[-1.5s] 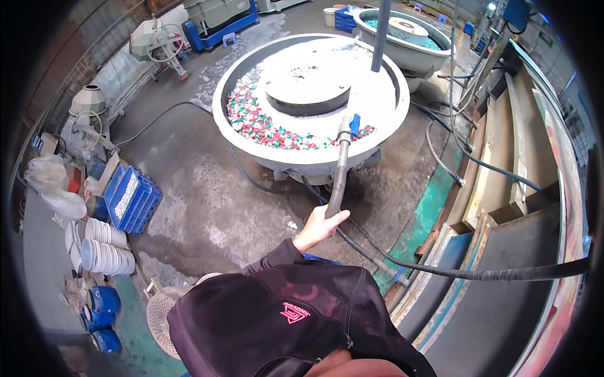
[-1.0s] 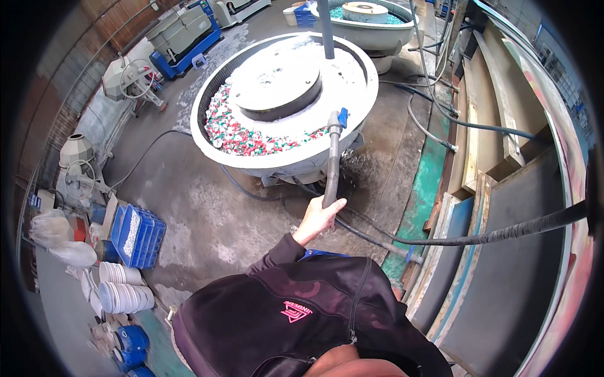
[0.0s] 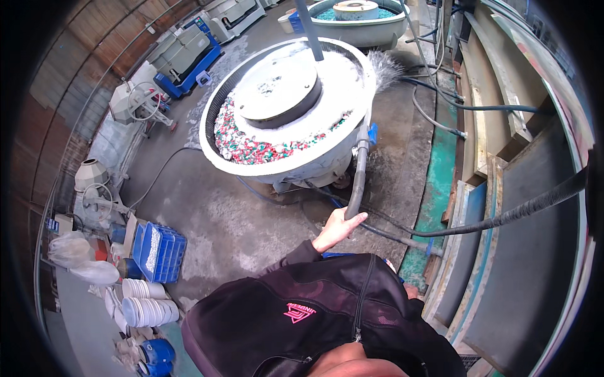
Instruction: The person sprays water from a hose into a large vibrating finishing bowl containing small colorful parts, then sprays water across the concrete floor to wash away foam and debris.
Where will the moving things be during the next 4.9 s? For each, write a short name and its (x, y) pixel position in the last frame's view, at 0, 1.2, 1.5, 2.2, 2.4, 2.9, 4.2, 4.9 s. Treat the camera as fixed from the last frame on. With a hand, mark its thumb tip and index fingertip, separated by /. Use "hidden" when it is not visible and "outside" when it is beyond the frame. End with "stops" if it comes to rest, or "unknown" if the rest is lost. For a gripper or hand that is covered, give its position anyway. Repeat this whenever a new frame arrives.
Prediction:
grey hose with blue valve nozzle: (360, 179) (316, 127) (316, 130) (278, 162) (259, 177) (245, 210) (237, 218) (232, 212)
left hand: (366, 213)/(355, 221) (340, 153)/(336, 162) (337, 158)/(334, 168) (291, 187)/(287, 198) (273, 201)/(271, 212) (256, 237)/(255, 244) (240, 247)/(245, 255) (223, 238)/(236, 251)
right hand: (404, 286)/(402, 285) (416, 271)/(413, 270) (415, 268)/(412, 267) (388, 265)/(385, 264) (384, 265)/(381, 264) (360, 258)/(362, 248) (228, 176)/(229, 161) (226, 176)/(236, 157)

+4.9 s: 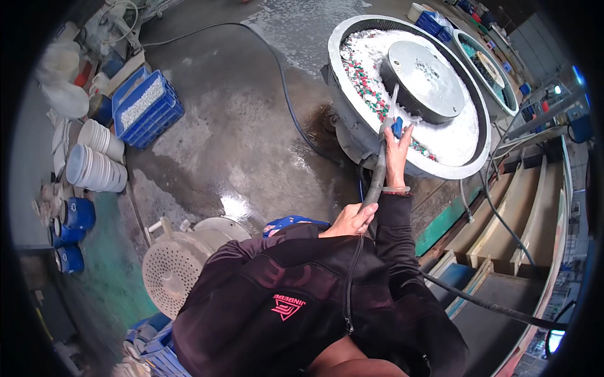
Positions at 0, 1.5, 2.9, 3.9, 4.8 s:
grey hose with blue valve nozzle: (379, 173) (307, 78) (310, 94) (311, 103) (309, 80)
left hand: (374, 204)/(367, 221) (290, 113)/(276, 118) (298, 126)/(287, 131) (309, 129)/(296, 137) (304, 99)/(300, 106)
right hand: (387, 128)/(404, 121) (293, 78)/(327, 77) (306, 89)/(309, 94) (312, 95)/(314, 99) (311, 71)/(314, 74)

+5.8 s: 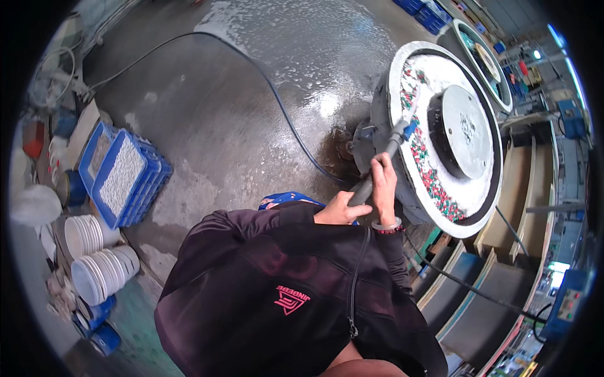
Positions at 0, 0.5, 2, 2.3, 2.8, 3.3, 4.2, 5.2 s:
grey hose with blue valve nozzle: (370, 181) (375, 182) (410, 209) (419, 169) (431, 114) (407, 118) (437, 287) (480, 279)
left hand: (370, 208)/(362, 210) (375, 210)/(368, 214) (402, 233)/(393, 237) (411, 193)/(405, 201) (420, 124)/(418, 139) (392, 143)/(387, 142) (428, 293)/(416, 298) (474, 292)/(469, 290)
right hand: (376, 161)/(374, 164) (379, 162)/(377, 167) (413, 197)/(410, 199) (432, 174)/(421, 159) (431, 231)/(424, 218) (378, 260)/(380, 253) (357, 346)/(359, 340) (421, 334)/(421, 329)

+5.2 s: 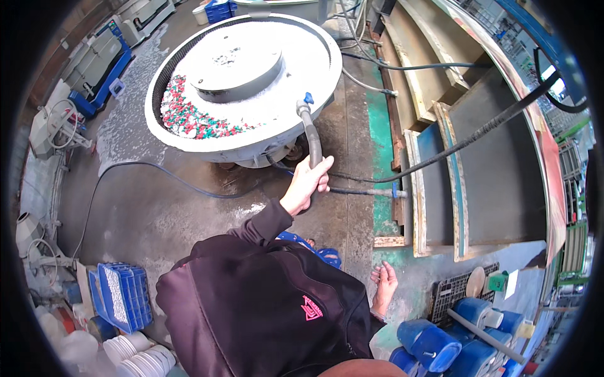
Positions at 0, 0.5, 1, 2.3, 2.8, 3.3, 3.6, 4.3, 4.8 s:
grey hose with blue valve nozzle: (312, 138) (336, 114) (346, 124) (350, 121) (338, 120) (318, 149) (331, 154) (236, 219) (169, 251)
left hand: (331, 159)/(325, 164) (357, 141)/(349, 146) (365, 149)/(358, 156) (365, 140)/(358, 149) (358, 142)/(351, 149) (340, 164)/(334, 174) (353, 174)/(346, 184) (260, 250)/(258, 256) (185, 279)/(185, 272)
right hand: (382, 268)/(383, 262) (401, 203)/(398, 199) (398, 193)/(393, 190) (406, 190)/(401, 187) (406, 193)/(400, 190) (400, 192)/(394, 189) (387, 146)/(382, 136) (242, 170)/(226, 161) (140, 199)/(144, 190)

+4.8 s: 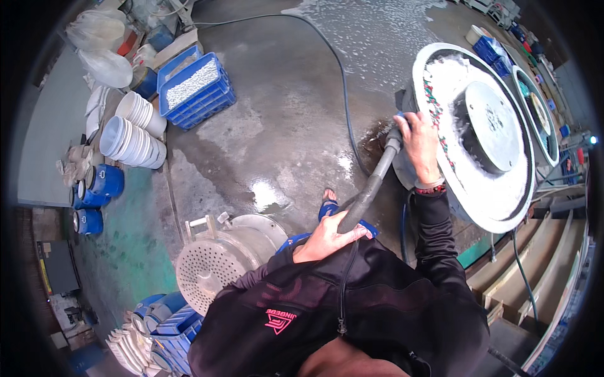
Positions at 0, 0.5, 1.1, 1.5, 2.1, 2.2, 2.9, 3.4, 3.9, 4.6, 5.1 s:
grey hose with blue valve nozzle: (371, 187) (333, 93) (329, 54) (317, 32) (304, 13) (312, 9) (371, 7) (383, 1) outside outside outside
left hand: (369, 231)/(364, 218) (319, 96)/(319, 120) (320, 52)/(319, 67) (306, 23)/(302, 32) (308, 13)/(306, 18) (314, 10)/(312, 14) (369, 7)/(363, 11) (379, 1)/(373, 2) outside outside outside
right hand: (397, 121)/(405, 121) (359, 60)/(351, 61) (360, 35)/(354, 37) (342, 26)/(337, 30) (365, 74)/(361, 77) (364, 70)/(360, 73) (367, 122)/(362, 127) (362, 84)/(360, 87) (355, 60)/(353, 64) (369, 77)/(367, 79) (380, 80)/(378, 82)

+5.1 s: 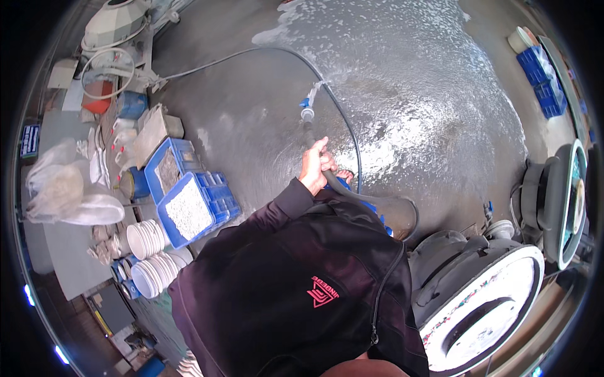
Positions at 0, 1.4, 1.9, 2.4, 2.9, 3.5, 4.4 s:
grey hose with blue valve nozzle: (310, 135) (400, 56) (411, 32) (373, 12) outside outside outside
left hand: (326, 138)/(322, 149) (408, 67)/(401, 75) (420, 44)/(415, 51) (384, 19)/(382, 27) outside outside outside
right hand: (397, 248)/(394, 249) (410, 210)/(407, 215) (453, 150)/(450, 151) (433, 175)/(431, 177) (436, 130)/(433, 134) (428, 90)/(425, 95) (432, 45)/(431, 48)

